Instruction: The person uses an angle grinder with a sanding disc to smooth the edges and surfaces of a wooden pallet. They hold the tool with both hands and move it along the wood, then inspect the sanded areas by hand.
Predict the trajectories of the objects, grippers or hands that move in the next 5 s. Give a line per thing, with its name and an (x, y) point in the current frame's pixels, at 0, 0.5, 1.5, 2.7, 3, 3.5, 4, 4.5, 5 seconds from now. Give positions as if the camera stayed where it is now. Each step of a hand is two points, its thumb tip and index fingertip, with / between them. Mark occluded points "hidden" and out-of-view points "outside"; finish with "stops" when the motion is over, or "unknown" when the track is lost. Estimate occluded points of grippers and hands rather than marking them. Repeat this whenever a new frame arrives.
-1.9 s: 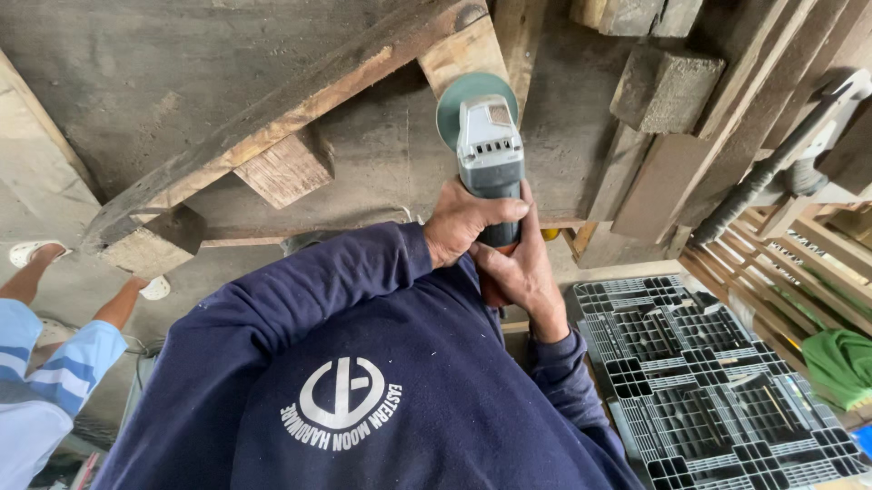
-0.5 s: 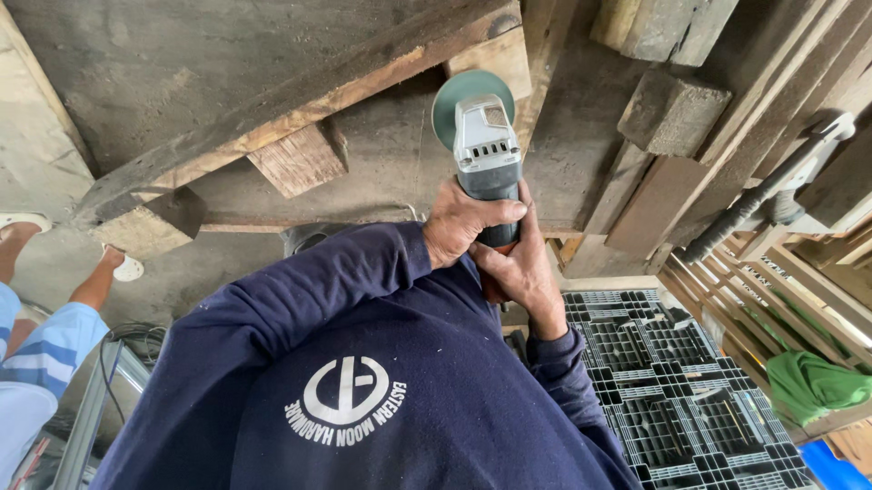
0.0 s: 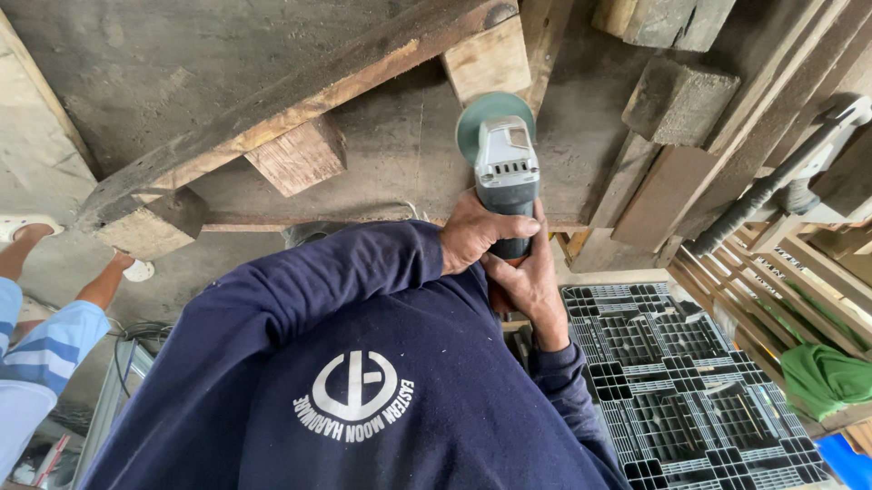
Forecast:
angle grinder with green sanding disc: (505, 177) (494, 149) (516, 127) (518, 172) (521, 168) (407, 151) (395, 163) (444, 132) (480, 91)
left hand: (531, 224)/(531, 200) (525, 198)/(525, 181) (544, 181)/(542, 165) (538, 217)/(539, 184) (540, 214)/(541, 181) (447, 192)/(440, 155) (436, 203)/(427, 161) (487, 179)/(481, 141) (519, 150)/(522, 122)
right hand: (484, 256)/(529, 188) (476, 237)/(519, 161) (491, 220)/(540, 144) (490, 237)/(539, 178) (490, 232)/(541, 173) (428, 234)/(449, 141) (418, 237)/(433, 147) (454, 214)/(489, 120) (481, 198)/(528, 103)

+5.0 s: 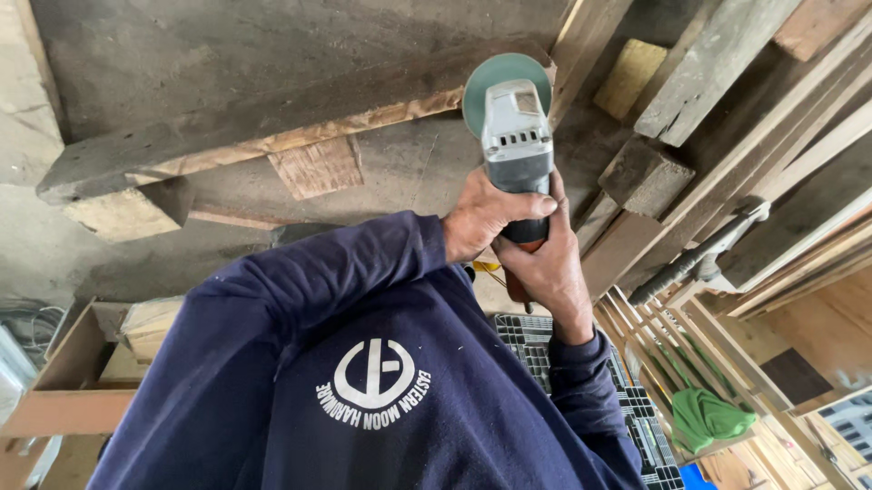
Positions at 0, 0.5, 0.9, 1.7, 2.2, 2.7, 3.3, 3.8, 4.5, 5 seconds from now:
angle grinder with green sanding disc: (518, 148) (523, 166) (545, 156) (520, 167) (518, 162) (518, 161) (500, 167) (528, 159) (406, 195) (413, 186)
left hand: (546, 207)/(550, 184) (556, 216)/(559, 187) (576, 212)/(575, 192) (558, 223)/(555, 203) (547, 214)/(544, 191) (548, 212)/(544, 194) (530, 219)/(528, 202) (553, 214)/(550, 191) (440, 239)/(435, 219) (445, 238)/(438, 216)
right hand: (498, 239)/(551, 167) (510, 241)/(561, 170) (528, 237)/(580, 164) (502, 263)/(539, 189) (491, 242)/(522, 179) (489, 239)/(511, 184) (475, 242)/(503, 179) (493, 234)/(526, 175) (402, 267)/(430, 194) (404, 262)/(433, 196)

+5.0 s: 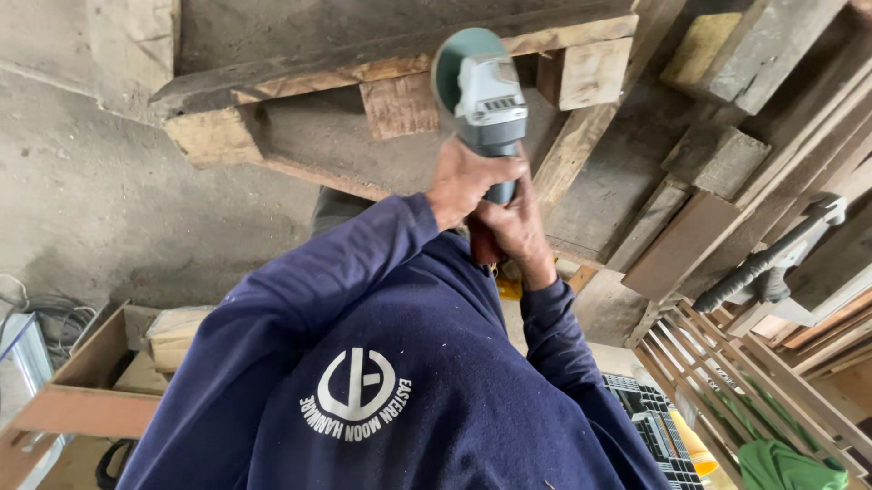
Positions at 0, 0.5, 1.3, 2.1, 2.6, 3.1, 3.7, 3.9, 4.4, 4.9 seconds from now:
angle grinder with green sanding disc: (492, 117) (444, 125) (428, 168) (411, 159) (420, 162) (415, 162) (411, 161) (425, 155) (429, 151) (446, 149)
left hand: (523, 165)/(515, 146) (478, 174)/(467, 152) (462, 211)/(458, 193) (437, 202)/(434, 187) (448, 208)/(445, 191) (444, 209)/(441, 193) (442, 207)/(441, 187) (450, 204)/(449, 190) (454, 199)/(454, 186) (472, 197)/(471, 184)
right hand: (474, 202)/(505, 140) (438, 211)/(460, 152) (435, 250)/(462, 179) (404, 239)/(434, 178) (408, 244)/(448, 177) (402, 247)/(446, 178) (401, 244)/(442, 180) (408, 239)/(450, 177) (411, 233)/(450, 172) (425, 231)/(464, 168)

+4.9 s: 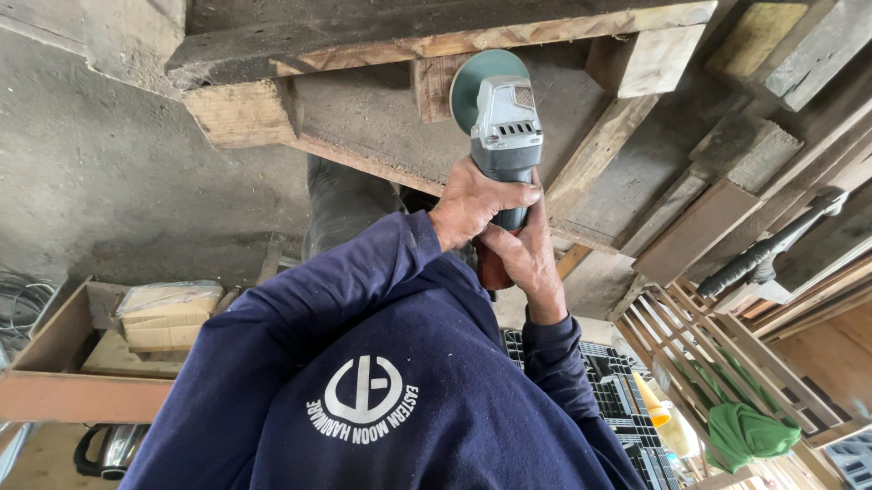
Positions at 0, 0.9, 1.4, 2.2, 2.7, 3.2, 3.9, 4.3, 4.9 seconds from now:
angle grinder with green sanding disc: (505, 140) (477, 169) (478, 182) (495, 165) (480, 185) (465, 149) (450, 182) (454, 152) (450, 186)
left hand: (532, 194)/(527, 178) (507, 217)/(500, 196) (506, 228)/(504, 210) (526, 214)/(520, 191) (510, 229)/(504, 208) (500, 198)/(493, 172) (484, 226)/(477, 201) (492, 203)/(486, 180) (486, 230)/(478, 205)
right hand: (483, 228)/(519, 160) (461, 251)/(499, 187) (462, 259)/(496, 197) (481, 247)/(520, 178) (468, 260)/(504, 194) (460, 235)/(499, 163) (449, 263)/(486, 195) (450, 242)/(489, 165) (447, 264)/(480, 196)

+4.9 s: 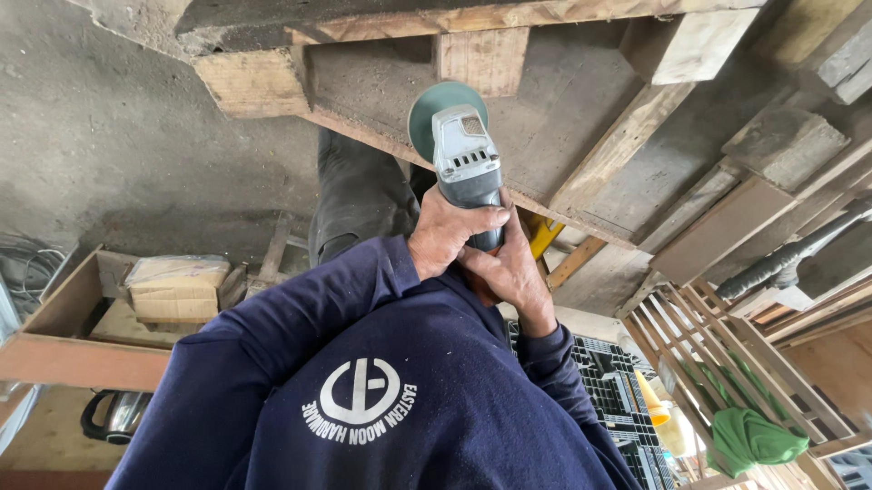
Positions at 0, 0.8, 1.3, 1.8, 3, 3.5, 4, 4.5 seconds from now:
angle grinder with green sanding disc: (466, 167) (519, 164) (500, 157) (481, 148) (494, 141) (499, 167) (464, 166) (534, 159)
left hand: (502, 215)/(494, 189) (541, 218)/(543, 190) (528, 212)/(525, 184) (515, 199)/(514, 175) (525, 197)/(523, 175) (525, 217)/(523, 198) (491, 221)/(494, 193) (552, 215)/(553, 191)
right hand: (458, 250)/(496, 179) (496, 237)/(545, 179) (483, 243)/(525, 175) (464, 234)/(511, 161) (470, 230)/(515, 164) (476, 248)/(519, 185) (454, 247)/(500, 179) (505, 236)/(552, 179)

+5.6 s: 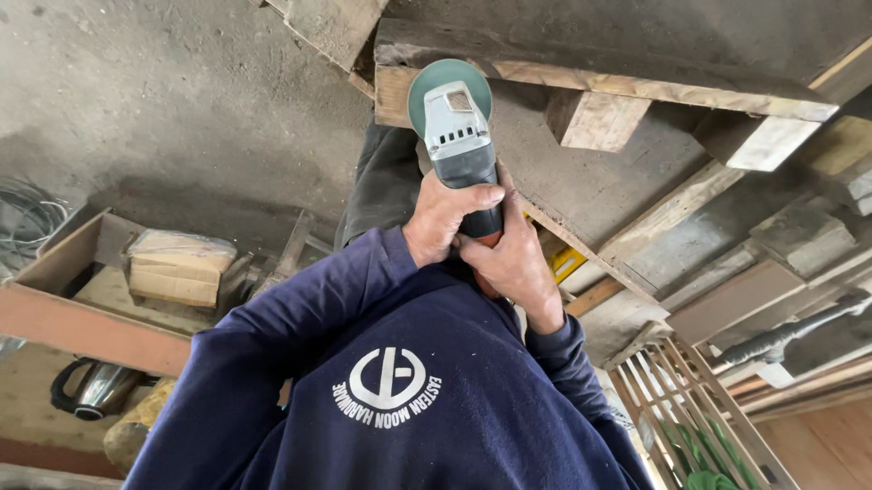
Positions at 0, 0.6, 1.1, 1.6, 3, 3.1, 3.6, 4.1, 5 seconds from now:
angle grinder with green sanding disc: (459, 146) (483, 110) (450, 104) (447, 128) (430, 141) (430, 150) (449, 140) (466, 148) (496, 147)
left hand: (493, 193)/(490, 168) (515, 164)/(516, 126) (483, 160)/(484, 117) (481, 180)/(480, 152) (464, 194)/(461, 173) (465, 198)/(464, 177) (481, 192)/(477, 173) (496, 202)/(493, 179) (522, 202)/(517, 189)
right hand: (462, 239)/(506, 165) (477, 200)/(530, 115) (453, 194)/(505, 112) (442, 225)/(493, 146) (426, 233)/(472, 160) (426, 236)/(468, 159) (440, 231)/(478, 170) (452, 235)/(497, 171) (470, 229)/(503, 188)

